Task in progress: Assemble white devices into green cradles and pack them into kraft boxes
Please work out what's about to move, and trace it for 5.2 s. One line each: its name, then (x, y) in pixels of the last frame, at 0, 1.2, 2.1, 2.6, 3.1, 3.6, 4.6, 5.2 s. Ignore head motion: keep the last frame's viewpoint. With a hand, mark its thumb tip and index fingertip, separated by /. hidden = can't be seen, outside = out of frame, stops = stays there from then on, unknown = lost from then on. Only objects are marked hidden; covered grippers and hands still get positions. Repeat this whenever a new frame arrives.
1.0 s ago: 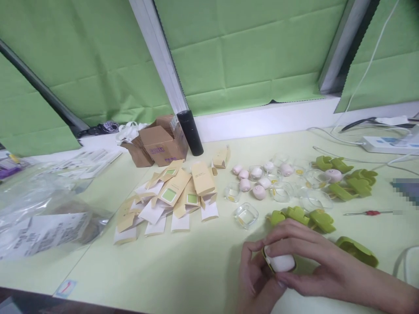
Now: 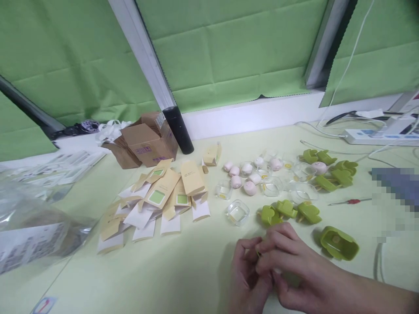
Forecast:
white rounded device: hidden (266, 263) (262, 264) (230, 228) hidden hidden (232, 226) (232, 226)
green cradle: (261, 254) (250, 263) (256, 269) (222, 230) (223, 227) (224, 224) stops
white rounded device: (249, 188) (249, 188) (249, 188) (249, 188) (266, 191) (289, 195) (281, 252) (285, 251)
green cradle: (270, 215) (270, 215) (270, 215) (270, 215) (270, 215) (270, 215) (266, 254) (269, 255)
left hand: (277, 271)/(263, 251) (255, 267)/(265, 262) (280, 297)/(263, 249) (221, 238)/(211, 218) (250, 189)/(256, 183) (295, 214)/(270, 182) (275, 260)/(274, 236) (281, 267)/(280, 240)
right hand: (285, 275)/(270, 276) (271, 284)/(251, 259) (280, 286)/(252, 235) (285, 228)/(267, 200) (296, 207)/(283, 198) (301, 201)/(288, 187) (287, 267)/(264, 244) (290, 268)/(276, 239)

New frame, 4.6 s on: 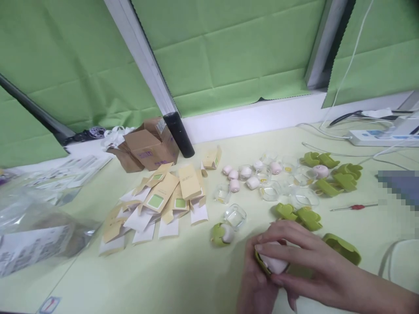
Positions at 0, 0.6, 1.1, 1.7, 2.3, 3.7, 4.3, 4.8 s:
white rounded device: (275, 261) (279, 260) (281, 271) (277, 273) (270, 278) hidden hidden hidden
green cradle: (262, 262) (264, 263) (264, 263) (264, 271) (260, 279) hidden (235, 231) (235, 231)
green cradle: (285, 212) (285, 212) (285, 212) (285, 212) (285, 212) (287, 212) (251, 253) (253, 251)
left hand: (269, 269)/(270, 244) (273, 277)/(275, 248) (272, 271)/(270, 254) (265, 270)/(271, 253) (284, 289)/(269, 268) unknown
right hand: (280, 277)/(254, 253) (283, 279)/(268, 248) (284, 287)/(264, 266) (281, 294)/(256, 258) (290, 283)/(282, 281) (289, 219)/(280, 206) (256, 252)/(237, 239) (252, 188)/(245, 186)

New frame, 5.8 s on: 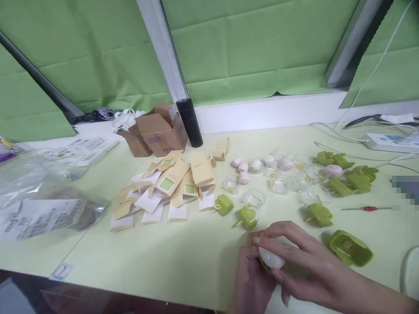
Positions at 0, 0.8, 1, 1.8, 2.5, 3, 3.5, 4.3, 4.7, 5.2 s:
white rounded device: (272, 256) (279, 268) (280, 270) (276, 263) (240, 257) (224, 215) stops
green cradle: (263, 261) (266, 264) (268, 268) (263, 263) (245, 248) (225, 225) stops
white rounded device: (244, 177) (244, 177) (244, 177) (244, 177) (244, 177) (244, 177) (244, 177) (252, 172) (278, 251) (278, 257)
green cradle: (319, 215) (319, 215) (319, 215) (319, 215) (319, 215) (319, 213) (299, 211) (272, 238) (266, 255) (267, 257)
left hand: (263, 247)/(272, 250) (266, 253)/(272, 254) (268, 254)/(274, 254) (262, 256)/(273, 253) (254, 260)/(238, 237) (227, 226)/(208, 212) (277, 233)/(265, 216) (258, 242)/(276, 237) (260, 239)/(268, 236) (266, 239)/(276, 243)
right hand: (278, 266)/(255, 245) (286, 277)/(262, 269) (285, 276)/(267, 271) (276, 273)/(257, 249) (300, 213)/(287, 195) (317, 219)/(313, 204) (317, 233)/(290, 220) (254, 183)/(245, 173) (286, 265)/(263, 244) (280, 271)/(262, 246)

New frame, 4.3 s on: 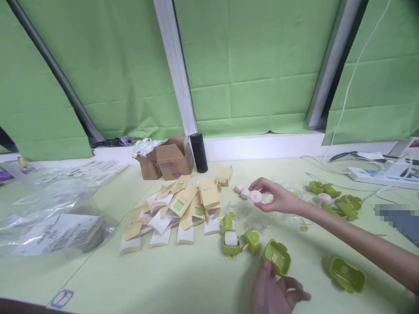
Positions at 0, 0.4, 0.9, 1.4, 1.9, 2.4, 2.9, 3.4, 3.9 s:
white rounded device: (256, 196) (283, 266) (284, 273) (286, 278) (296, 274) (296, 284) (303, 289) (290, 281) (281, 282)
green cradle: (277, 257) (273, 274) (274, 276) (275, 280) (281, 270) (287, 285) (292, 291) (295, 294) (283, 276)
left hand: (265, 260)/(281, 257) (266, 258)/(274, 256) (272, 257)/(281, 263) (273, 258)/(280, 265) (285, 268)/(294, 258) (288, 273)/(292, 277) (293, 276)/(296, 281) (278, 273)/(289, 274) (288, 270)/(288, 272)
right hand: (258, 206)/(250, 196) (291, 281)/(269, 257) (287, 288)/(268, 262) (289, 286)/(268, 261) (299, 290)/(279, 257) (297, 293)/(280, 281) (307, 306)/(291, 300) (304, 306)/(279, 265) (305, 288)/(294, 285)

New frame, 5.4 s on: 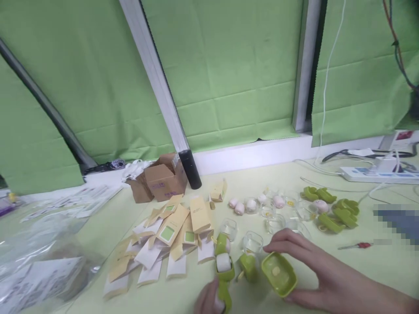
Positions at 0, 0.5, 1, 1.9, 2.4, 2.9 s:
white rounded device: (234, 203) (233, 205) (229, 200) (290, 297) (290, 313) outside
green cradle: (279, 273) hidden hidden (277, 295) (275, 308) (276, 304)
right hand: (293, 291)/(267, 255) (233, 209)/(230, 202) (225, 203)/(225, 196) (293, 311)/(270, 282) outside/(268, 293) outside/(267, 306)

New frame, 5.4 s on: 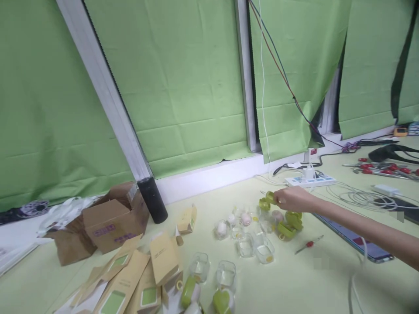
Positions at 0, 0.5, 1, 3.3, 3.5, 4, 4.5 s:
white rounded device: hidden (286, 296) outside (263, 294) (263, 294) hidden hidden
green cradle: (266, 203) outside outside (254, 290) stops
white rounded device: (245, 219) (245, 219) (245, 219) hidden (245, 220) outside outside
green cradle: (262, 217) (262, 217) (262, 217) outside outside outside outside
right hand: (276, 206)/(276, 207) outside/(268, 304) outside (239, 216)/(238, 210) (239, 216)/(240, 210) outside outside

